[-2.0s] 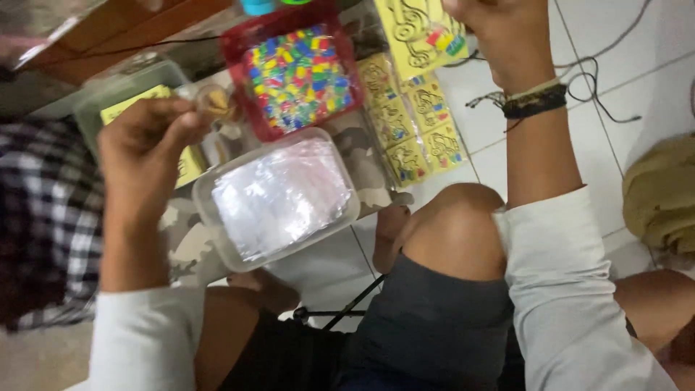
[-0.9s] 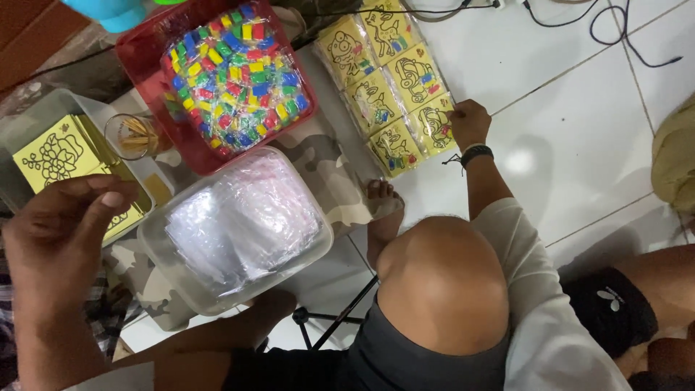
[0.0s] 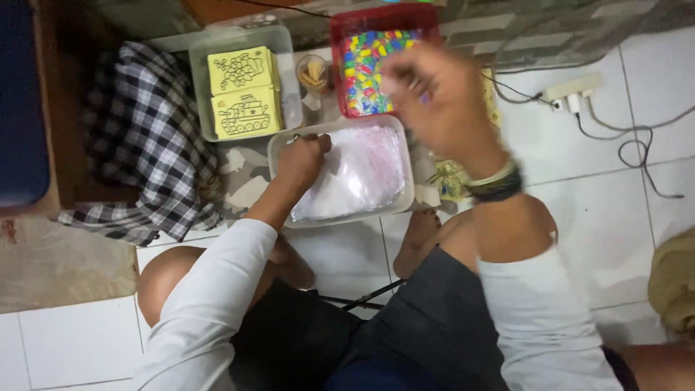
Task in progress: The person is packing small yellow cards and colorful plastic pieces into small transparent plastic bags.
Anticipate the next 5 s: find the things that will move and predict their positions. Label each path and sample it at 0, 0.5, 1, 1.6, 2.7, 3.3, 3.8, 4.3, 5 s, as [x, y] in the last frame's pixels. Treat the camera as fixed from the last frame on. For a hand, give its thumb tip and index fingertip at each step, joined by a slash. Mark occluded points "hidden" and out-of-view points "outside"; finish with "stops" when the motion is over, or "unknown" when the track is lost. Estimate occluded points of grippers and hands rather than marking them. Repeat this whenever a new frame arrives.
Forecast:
small clear plastic bag: hidden [335, 153] [347, 137] [324, 114] [90, 73] [105, 56] [270, 75] [331, 92] [321, 110]
yellow card with flower drawing: [239, 70] [239, 70] [239, 70] [239, 70] [226, 58] [241, 64] [350, 47] [356, 12] [341, 55]
left hand: [318, 158]/[327, 151] [307, 156]/[307, 152] [332, 141]/[338, 135] [319, 125]/[320, 126] [112, 107]/[108, 108] [125, 85]/[126, 89] [271, 88]/[272, 83] [339, 90]/[337, 83] [325, 102]/[329, 96]
right hand: [389, 89]/[380, 73] [359, 137]/[356, 131] [356, 105]/[351, 95] [341, 128]/[343, 122] [250, 74]/[249, 65] [259, 73]/[261, 66] [378, 47]/[390, 27] [392, 12]/[399, 21] [380, 35]/[380, 7]

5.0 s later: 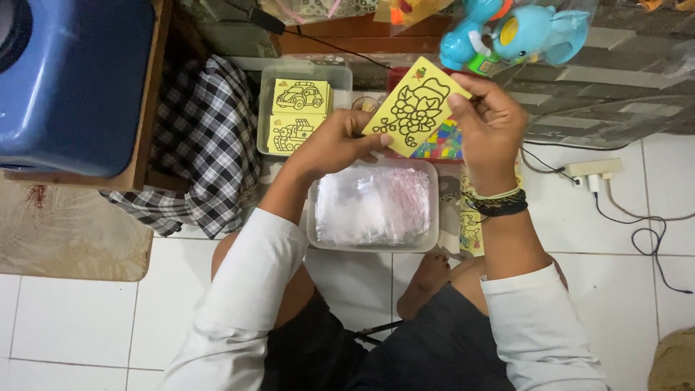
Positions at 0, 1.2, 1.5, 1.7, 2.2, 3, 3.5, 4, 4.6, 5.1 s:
small clear plastic bag: [382, 147] [388, 125] [373, 120] [354, 106] [344, 99] [371, 105] [385, 116] [382, 121] [363, 89] [310, 85]
yellow card with flower drawing: [417, 106] [384, 138] [369, 129] [349, 117] [334, 111] [364, 116] [380, 126] [383, 128] [359, 103] [298, 95]
strip of colorful plastic pieces: hidden hidden hidden hidden hidden [451, 98] [421, 110] [410, 101] [371, 117] [318, 111]
left hand: [389, 141]/[390, 137] [372, 145]/[377, 127] [355, 131]/[364, 117] [335, 122]/[338, 111] [324, 119]/[328, 105] [353, 121]/[359, 109] [368, 132]/[374, 122] [369, 136]/[370, 130] [349, 110]/[355, 93] [295, 108]/[296, 90]
right hand: [450, 97]/[455, 77] [418, 127]/[421, 123] [434, 102]/[433, 97] [432, 123]/[426, 116] [421, 125]/[416, 123] [445, 85]/[456, 79] [415, 105]/[415, 107] [412, 98]/[419, 92] [438, 57]/[440, 55] [369, 107]/[371, 106]

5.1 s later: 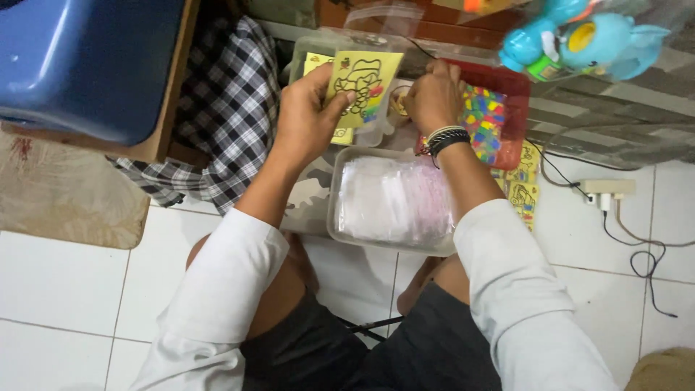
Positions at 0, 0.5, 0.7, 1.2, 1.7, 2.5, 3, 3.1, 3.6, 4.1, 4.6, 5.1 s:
small clear plastic bag: [367, 74] [363, 67] [361, 69] [408, 86] [434, 110] [437, 103] [441, 110] [440, 113] [431, 99] [439, 95] [426, 110] [423, 118]
yellow card with flower drawing: [363, 88] [356, 85] [356, 83] [401, 101] [429, 121] [431, 120] [436, 126] [436, 130] [426, 122] [433, 118] [424, 113] [423, 118]
strip of colorful plastic pieces: [371, 104] [361, 103] [361, 102] [407, 117] [439, 135] [443, 134] [445, 140] [445, 144] [424, 144] [426, 139] [421, 132] [421, 139]
thin wooden stick: hidden hidden [407, 87] [506, 57] [472, 88] hidden hidden hidden hidden hidden hidden hidden
left hand: [346, 98]/[351, 79] [345, 98]/[348, 75] [346, 95]/[350, 74] [381, 108]/[388, 92] [408, 125]/[417, 111] [415, 123]/[421, 111] [418, 110]/[422, 91] [416, 98]/[423, 99] [398, 83]/[392, 45] [409, 99]/[420, 79] [410, 96]/[421, 75] [402, 101]/[411, 88]
right hand: [410, 99]/[412, 99] [405, 100]/[407, 95] [413, 90]/[413, 92] [530, 56]/[562, 51] [480, 77]/[494, 71] [499, 65]/[511, 35] [470, 85]/[467, 82] [460, 88]/[461, 86] [467, 76]/[453, 81] [479, 71]/[466, 68] [450, 97]/[456, 73] [451, 109]/[451, 93]

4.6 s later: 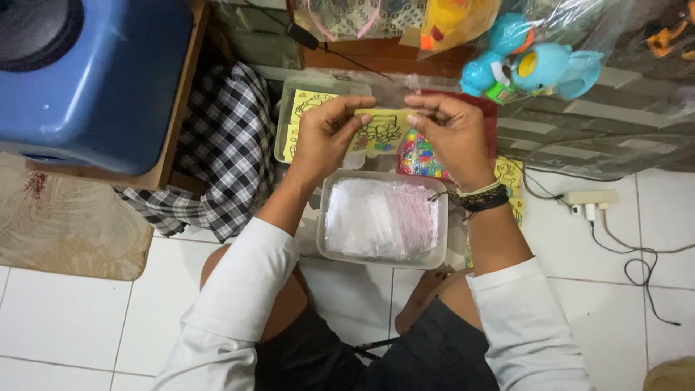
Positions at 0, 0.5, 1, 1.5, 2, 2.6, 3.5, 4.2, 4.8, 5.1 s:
small clear plastic bag: [382, 128] [381, 135] [393, 139] [424, 139] [569, 166] [499, 217] [486, 211] hidden hidden hidden
yellow card with flower drawing: [381, 130] [381, 135] [393, 139] [424, 139] [569, 165] [499, 217] [486, 211] hidden hidden hidden
strip of colorful plastic pieces: [378, 146] [379, 151] [392, 157] [426, 161] [569, 185] [495, 229] [485, 226] hidden hidden hidden
small clear plastic bag: hidden hidden hidden hidden hidden hidden hidden [367, 205] [391, 198] [403, 193]
left hand: [372, 118]/[379, 101] [366, 123]/[372, 112] [375, 130]/[376, 119] [387, 137]/[389, 121] [374, 138]/[376, 131] [361, 151]/[365, 141] [358, 221]/[361, 198] [354, 203]/[360, 203] [365, 194]/[368, 190] [370, 190]/[373, 186]
right hand: [408, 119]/[411, 99] [410, 129]/[410, 116] [423, 115]/[423, 118] [445, 132]/[453, 124] [584, 163]/[591, 158] [507, 221]/[509, 219] [536, 192]/[533, 193] [419, 181]/[418, 176] [415, 192]/[409, 184] [418, 177]/[416, 164]

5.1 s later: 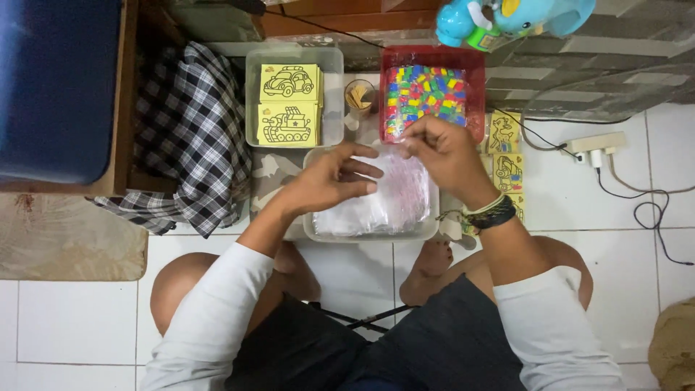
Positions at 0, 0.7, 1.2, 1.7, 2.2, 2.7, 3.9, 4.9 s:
small clear plastic bag: [389, 168] [374, 148] [363, 136] [233, 62] [209, 60] [201, 57] [346, 94] [383, 119]
yellow card with car drawing: [289, 83] [289, 83] [289, 83] [289, 83] [289, 83] [275, 69] [440, 55] [407, 76]
left hand: [352, 168]/[355, 164] [360, 154]/[360, 149] [358, 157]/[353, 151] [225, 95]/[222, 86] [209, 91]/[204, 79] [197, 91]/[192, 80] [344, 116]/[332, 122] [376, 121]/[377, 119]
right hand: [404, 148]/[399, 134] [376, 169]/[377, 143] [374, 163]/[372, 146] [312, 117]/[305, 99] [311, 124]/[309, 95] [293, 88]/[295, 72] [464, 72]/[486, 49] [445, 66]/[452, 34]

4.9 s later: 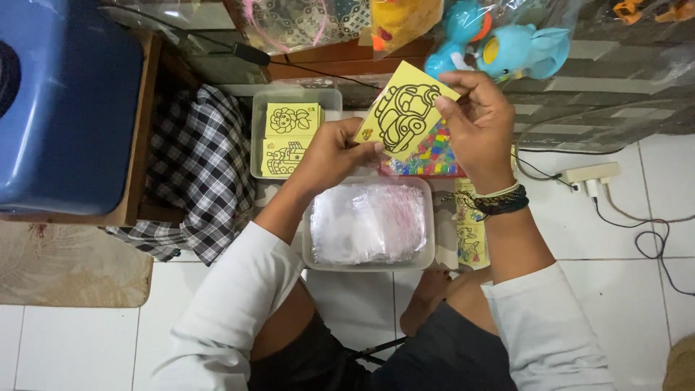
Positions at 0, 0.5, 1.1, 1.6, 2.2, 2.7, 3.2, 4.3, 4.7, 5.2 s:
small clear plastic bag: [386, 147] [376, 141] [373, 130] [356, 123] [357, 115] [379, 129] [383, 139] [314, 93] [284, 103] [285, 99]
yellow card with car drawing: [406, 111] [367, 156] [366, 144] [351, 138] [351, 130] [371, 141] [375, 149] [315, 112] [283, 120] [282, 117]
strip of colorful plastic pieces: hidden hidden hidden hidden [432, 123] [453, 97] [416, 121] [324, 109] [291, 117] [288, 115]
left hand: [379, 148]/[380, 147] [382, 141]/[383, 132] [362, 147]/[366, 134] [351, 139]/[349, 136] [348, 132]/[348, 124] [365, 145]/[368, 130] [371, 155]/[369, 141] [316, 115]/[317, 107] [288, 121]/[284, 117] [281, 121]/[279, 108]
right hand: [438, 103]/[443, 78] [390, 146]/[389, 134] [423, 113]/[423, 112] [417, 156]/[413, 146] [445, 121]/[433, 114] [470, 99]/[482, 90] [424, 121]/[425, 108] [380, 119]/[374, 115] [348, 122]/[356, 119] [350, 126]/[355, 126]

